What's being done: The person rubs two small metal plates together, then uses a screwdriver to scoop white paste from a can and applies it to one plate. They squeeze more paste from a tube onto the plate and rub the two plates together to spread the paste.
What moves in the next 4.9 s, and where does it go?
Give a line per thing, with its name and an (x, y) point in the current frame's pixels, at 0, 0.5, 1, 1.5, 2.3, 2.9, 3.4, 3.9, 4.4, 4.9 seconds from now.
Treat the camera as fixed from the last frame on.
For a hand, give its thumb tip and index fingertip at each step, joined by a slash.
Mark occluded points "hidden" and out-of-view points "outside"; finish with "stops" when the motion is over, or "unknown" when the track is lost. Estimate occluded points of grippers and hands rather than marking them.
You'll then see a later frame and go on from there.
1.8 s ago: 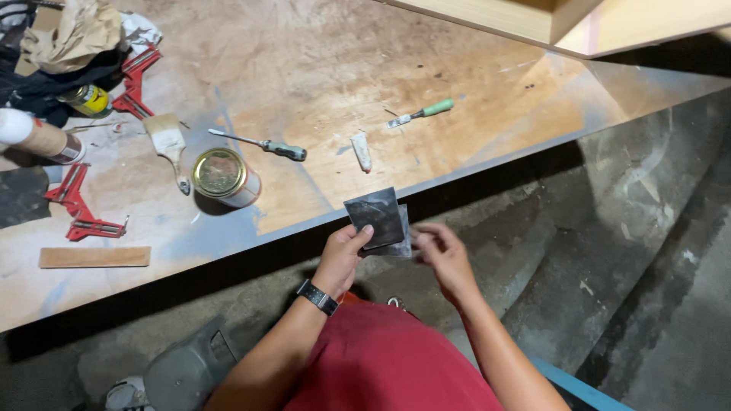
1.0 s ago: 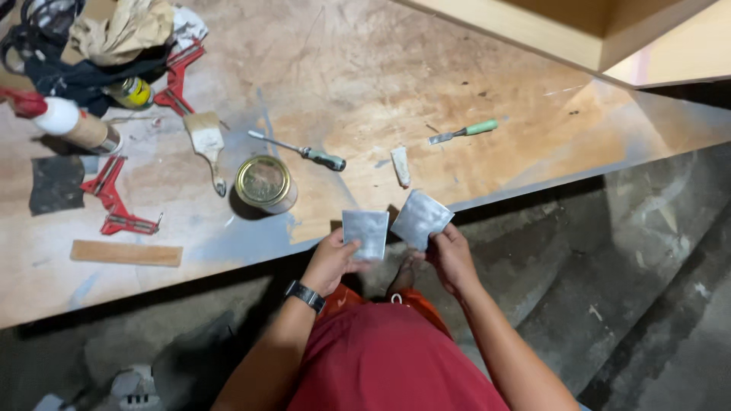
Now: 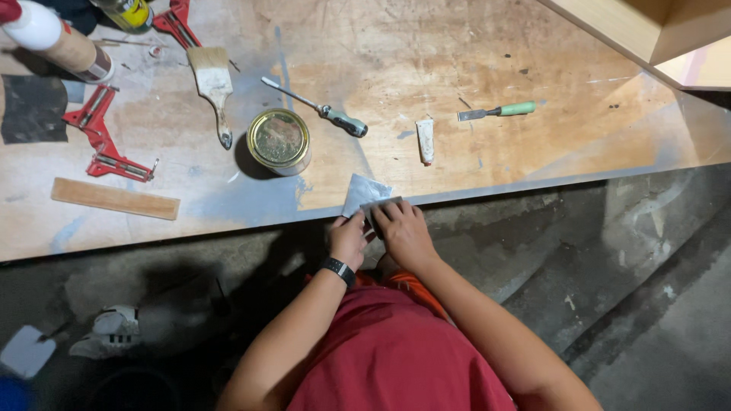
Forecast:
square metal plate: (383, 212) (375, 211) (378, 213) (375, 209) (374, 207) (374, 209) (354, 199) (363, 207) (355, 198) (358, 202)
right hand: (385, 226)/(374, 209) (386, 216)/(385, 208) (396, 217)/(396, 218) (391, 212)/(389, 212) (387, 209)/(385, 211) (393, 221)/(390, 213) (368, 192)/(367, 194) (376, 208)/(375, 209) (368, 194)/(370, 195) (372, 201)/(372, 202)

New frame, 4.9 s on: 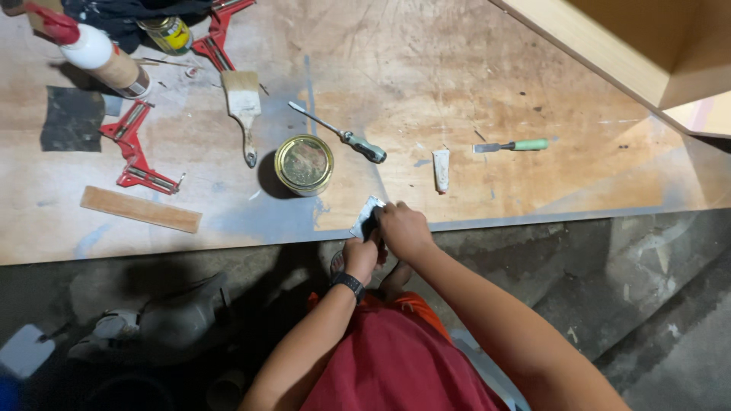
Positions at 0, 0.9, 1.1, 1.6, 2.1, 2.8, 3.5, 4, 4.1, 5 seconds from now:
square metal plate: (367, 218) (365, 219) (361, 218) (381, 254) (459, 288) (519, 318) (583, 389) (614, 392) (616, 388) (606, 376)
square metal plate: (373, 224) (367, 220) (364, 216) (461, 249) (496, 262) (552, 339) (587, 376) (628, 389) (635, 390) (620, 386)
left hand: (377, 243)/(380, 246) (367, 240)/(368, 245) (381, 244)/(379, 237) (377, 263)/(372, 248) (458, 285)/(462, 277) (518, 311)/(516, 305) (586, 404)/(599, 359) (626, 397)/(636, 400) (613, 387)/(622, 391) (635, 392)/(648, 360)
right hand: (387, 223)/(387, 224) (384, 220)/(382, 218) (378, 210)/(377, 210) (460, 248)/(474, 224) (503, 253)/(507, 237) (560, 334)/(567, 307) (579, 388)/(581, 392) (618, 397)/(614, 393) (628, 399)/(627, 397) (612, 388)/(610, 385)

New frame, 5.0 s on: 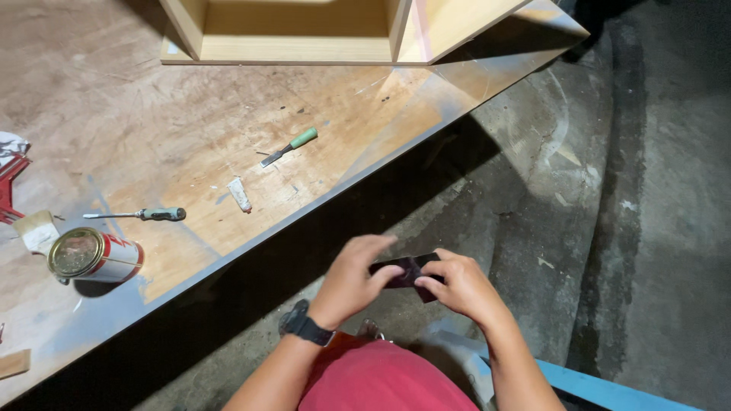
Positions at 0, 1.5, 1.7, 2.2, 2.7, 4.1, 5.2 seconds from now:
square metal plate: (393, 273) (414, 249) (378, 259) (343, 245) (269, 285) (71, 299) (24, 236)
square metal plate: (427, 275) (438, 268) (409, 269) (400, 237) (329, 234) (32, 304) outside
left hand: (396, 270)/(394, 239) (339, 253)/(344, 268) (366, 259)/(367, 252) (328, 248)/(330, 243) (253, 291)/(258, 286) (55, 313)/(60, 310) (8, 247)/(21, 240)
right hand: (421, 281)/(422, 279) (440, 253)/(438, 258) (409, 257)/(403, 263) (409, 238)/(413, 226) (339, 234)/(341, 233) (112, 279)/(58, 255) (58, 279)/(49, 263)

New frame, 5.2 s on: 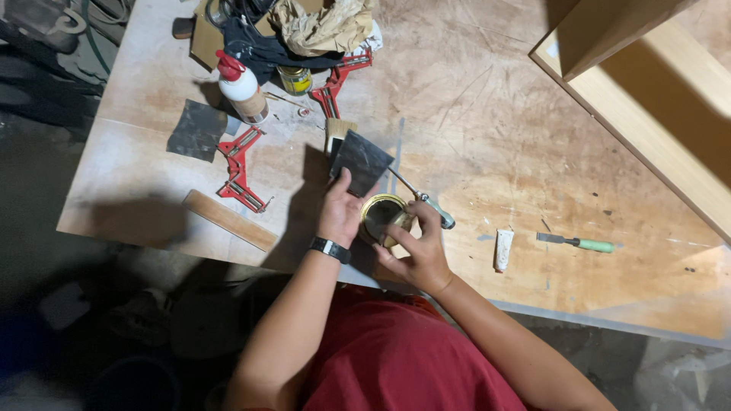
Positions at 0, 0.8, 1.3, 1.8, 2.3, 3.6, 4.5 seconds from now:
square metal plate: (361, 163) (323, 200) (327, 200) (328, 205) (324, 213) (323, 223) (360, 224)
square metal plate: (339, 154) (295, 186) (299, 182) (301, 182) (298, 190) (297, 200) (339, 192)
screwdriver with green and black handle: (420, 196) (420, 196) (475, 183) (463, 217) (414, 215) (428, 200) (494, 219)
round metal can lid: (394, 225) (450, 180) stops
left hand: (347, 164)/(353, 162) (307, 207)/(305, 201) (312, 200)/(310, 192) (316, 201)/(314, 193) (311, 210)/(310, 205) (311, 216)/(310, 213) (354, 217)/(353, 204)
right hand: (378, 243)/(385, 228) (468, 191)/(467, 197) (492, 217)/(505, 202) (507, 221)/(523, 200) (428, 214)/(447, 189) (449, 186)/(464, 178) (532, 206)/(542, 200)

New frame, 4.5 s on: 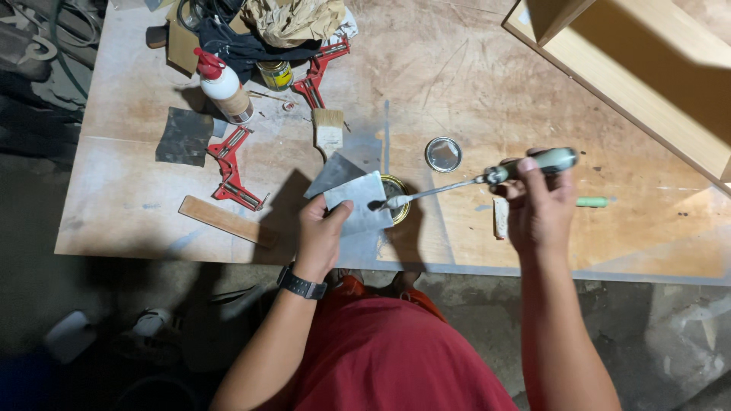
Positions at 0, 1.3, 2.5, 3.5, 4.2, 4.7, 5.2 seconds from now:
square metal plate: (359, 204) (354, 217) (368, 217) (370, 204) (335, 209) (341, 202) (329, 215)
square metal plate: (335, 176) (344, 179) (359, 176) (362, 170) (312, 178) (316, 173) (303, 184)
screwdriver with green and black handle: (489, 177) (450, 219) (459, 232) (494, 203) (405, 172) stops
left hand: (352, 198)/(349, 186) (343, 196)/(344, 195) (353, 196)/(358, 191) (359, 183)/(357, 181) (316, 202)/(316, 194) (318, 190)/(323, 184) (308, 203)/(305, 191)
right hand: (524, 160)/(533, 154) (474, 235)/(474, 211) (473, 244)/(464, 220) (496, 207)/(497, 219) (449, 167)/(445, 176) (455, 167)/(458, 168) (454, 161)/(454, 165)

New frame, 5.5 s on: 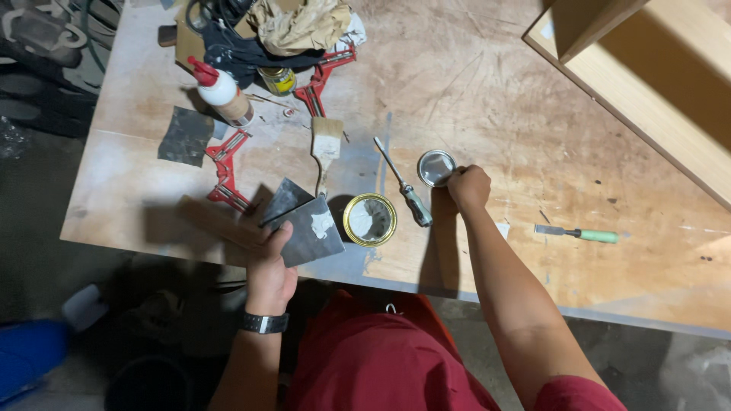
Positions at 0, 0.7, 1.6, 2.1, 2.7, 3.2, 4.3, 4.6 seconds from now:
square metal plate: (307, 232) (301, 229) (307, 228) (366, 241) (469, 254) (548, 263) (559, 259) (562, 265)
square metal plate: (286, 200) (280, 201) (288, 197) (362, 200) (470, 215) (546, 224) (555, 223) (559, 228)
round metal can lid: (436, 168) (385, 191) (362, 214) (366, 215) stops
small white squeeze tube: (503, 232) (503, 232) (503, 232) (502, 233) (603, 276) (705, 295) (701, 291) (708, 303)
left hand: (291, 224)/(280, 210) (286, 219)/(285, 216) (292, 216)/(291, 210) (353, 220)/(357, 218) (463, 231)/(465, 229) (523, 244)/(526, 240) (539, 242)/(538, 236) (549, 247)/(548, 241)
right hand: (460, 171)/(460, 177) (410, 211)/(398, 205) (342, 242)/(343, 205) (493, 241)/(504, 236) (635, 276)/(599, 251) outside/(702, 271) (707, 283)/(696, 273) (706, 299)/(695, 279)

